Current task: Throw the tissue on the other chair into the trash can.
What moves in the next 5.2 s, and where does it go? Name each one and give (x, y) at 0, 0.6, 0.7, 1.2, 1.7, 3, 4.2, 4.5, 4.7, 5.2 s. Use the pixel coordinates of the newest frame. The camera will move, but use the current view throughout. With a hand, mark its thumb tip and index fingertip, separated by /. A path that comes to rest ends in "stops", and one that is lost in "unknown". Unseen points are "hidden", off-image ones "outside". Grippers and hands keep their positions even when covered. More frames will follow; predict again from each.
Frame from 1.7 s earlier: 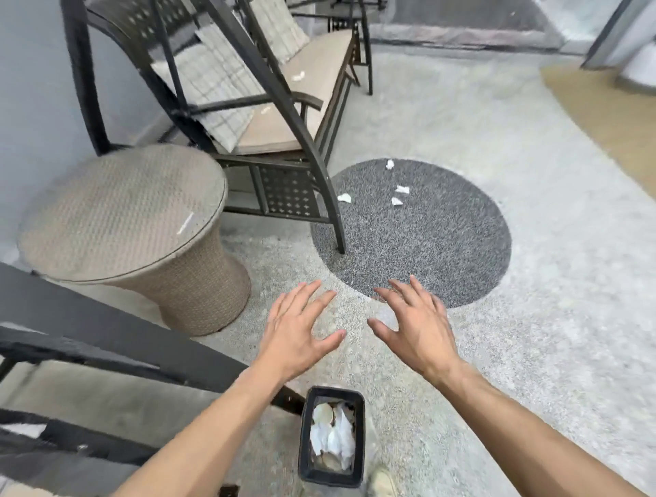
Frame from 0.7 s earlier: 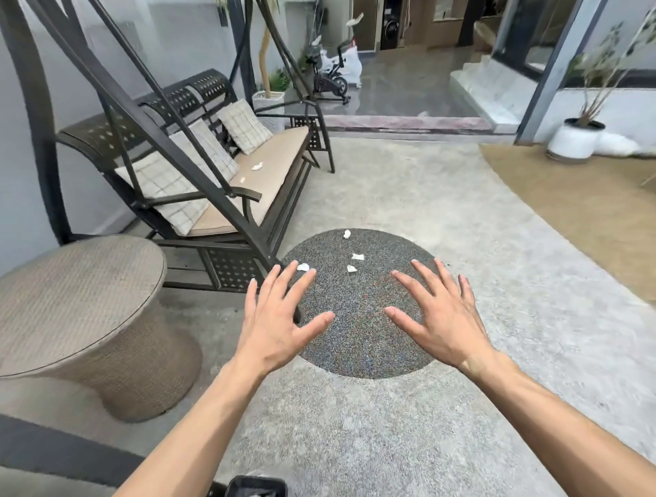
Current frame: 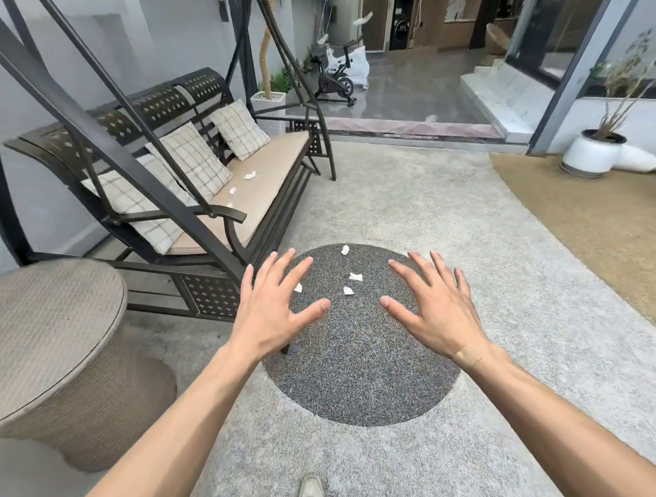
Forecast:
wide crumpled white tissue: (250, 175) (250, 175) (250, 175) (250, 175) (250, 175) (250, 175) (250, 175) (247, 176) (247, 177) (236, 182)
left hand: (325, 300)/(309, 257) (319, 192)/(308, 170) (325, 180)/(315, 160) (340, 135)/(328, 124) (319, 117)/(308, 110) (245, 109)/(228, 110) (231, 189)/(219, 193) (233, 200)/(225, 204) (233, 203)/(229, 205) (220, 203)/(218, 203)
right hand: (384, 298)/(393, 259) (354, 194)/(363, 176) (356, 181)/(364, 165) (368, 135)/(369, 125) (340, 118)/(341, 111) (255, 105)/(247, 104) (247, 170)/(241, 168) (250, 179)/(246, 179) (251, 178)/(249, 180) (238, 183)/(232, 185)

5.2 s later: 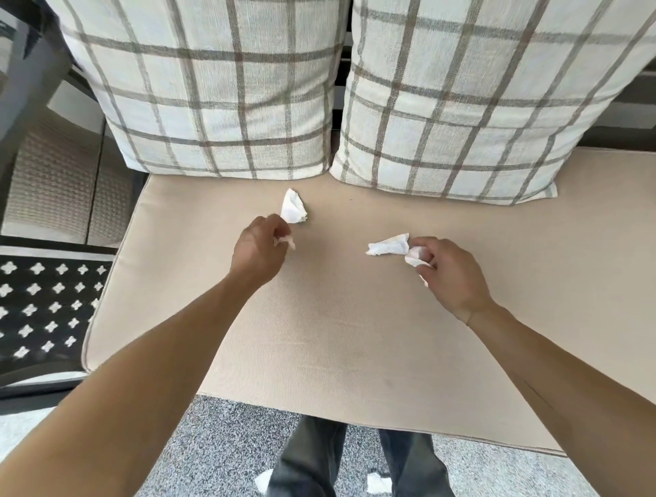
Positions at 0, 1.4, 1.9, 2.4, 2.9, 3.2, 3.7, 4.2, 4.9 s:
small crumpled white tissue: (286, 241) (211, 188) hidden hidden hidden hidden hidden hidden outside
triangular crumpled white tissue: (293, 207) (222, 183) hidden hidden hidden hidden hidden hidden outside
narrow crumpled white tissue: (388, 245) (364, 175) hidden hidden hidden hidden hidden hidden outside
wide crumpled white tissue: (417, 258) (385, 205) hidden hidden hidden hidden hidden hidden outside
left hand: (282, 242)/(286, 234) (215, 193)/(213, 171) unknown
right hand: (421, 265)/(412, 243) (375, 190)/(373, 160) unknown

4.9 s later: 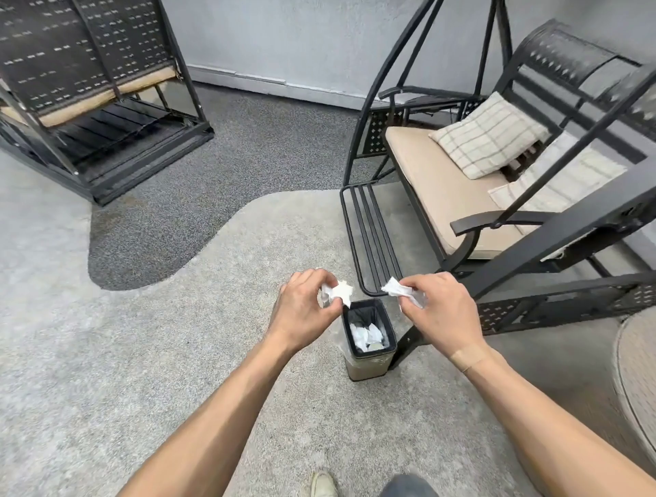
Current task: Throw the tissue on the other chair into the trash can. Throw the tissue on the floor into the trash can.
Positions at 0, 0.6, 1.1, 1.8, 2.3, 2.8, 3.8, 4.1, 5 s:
small crumpled white tissue: (330, 294) (361, 220) (355, 242) (361, 326) hidden hidden hidden hidden hidden
triangular crumpled white tissue: (341, 293) (370, 219) (362, 242) (362, 326) hidden hidden hidden hidden hidden
narrow crumpled white tissue: (396, 288) (403, 215) (393, 244) (372, 330) hidden hidden hidden hidden hidden
wide crumpled white tissue: (412, 295) (416, 220) (401, 248) (371, 338) hidden hidden hidden hidden hidden
left hand: (339, 295)/(336, 285) (368, 224)/(365, 215) (359, 245)/(358, 238) (358, 327)/(357, 324) (364, 315)/(360, 306) (398, 234)/(394, 219) (645, 379)/outside outside unknown
right hand: (404, 294)/(402, 283) (412, 219)/(409, 215) (396, 248)/(395, 239) (372, 331)/(373, 325) (377, 315)/(379, 308) (412, 236)/(418, 224) outside outside unknown

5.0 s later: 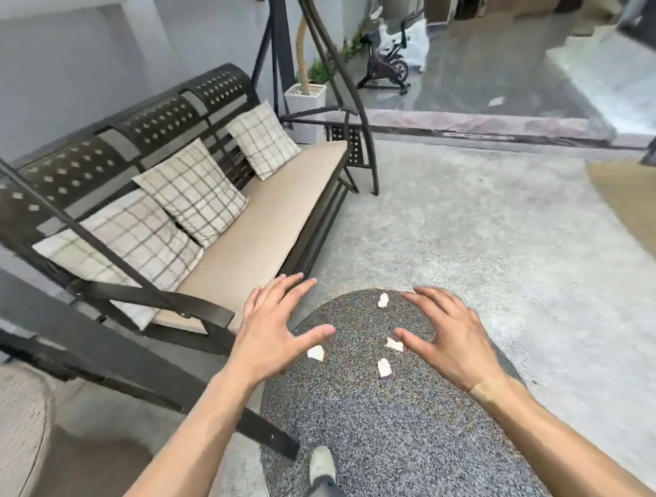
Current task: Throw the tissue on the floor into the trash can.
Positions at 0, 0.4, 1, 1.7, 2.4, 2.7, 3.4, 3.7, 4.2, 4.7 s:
squarish white tissue: (316, 353) (316, 353) (316, 353) (316, 353) (316, 353) (318, 354) (358, 315) (384, 309) (384, 310) (380, 289)
oblong crumpled white tissue: (382, 300) (382, 300) (382, 300) (382, 300) (382, 300) (382, 300) (382, 300) (382, 300) (383, 305) (381, 286)
jagged crumpled white tissue: (395, 344) (395, 344) (395, 344) (395, 344) (395, 344) (395, 344) (395, 344) (390, 343) (392, 344) (396, 295)
folded white tissue: (384, 367) (384, 367) (384, 367) (384, 367) (384, 367) (381, 372) (393, 351) (393, 351) (395, 350) (396, 301)
left hand: (331, 322)/(315, 273) (331, 243)/(324, 215) (373, 203)/(363, 186) (353, 286)/(343, 275) (328, 355)/(319, 340) (322, 358)/(318, 349) (357, 318)/(359, 309) (380, 310)/(385, 295) (380, 309)/(381, 306) (373, 290)/(377, 284)
right hand: (396, 327)/(404, 287) (389, 255)/(403, 230) (414, 210)/(425, 190) (382, 295)/(388, 281) (375, 372)/(372, 352) (377, 377)/(373, 361) (391, 346)/(389, 334) (392, 346)/(388, 339) (395, 344)/(394, 342) (399, 297)/(397, 295)

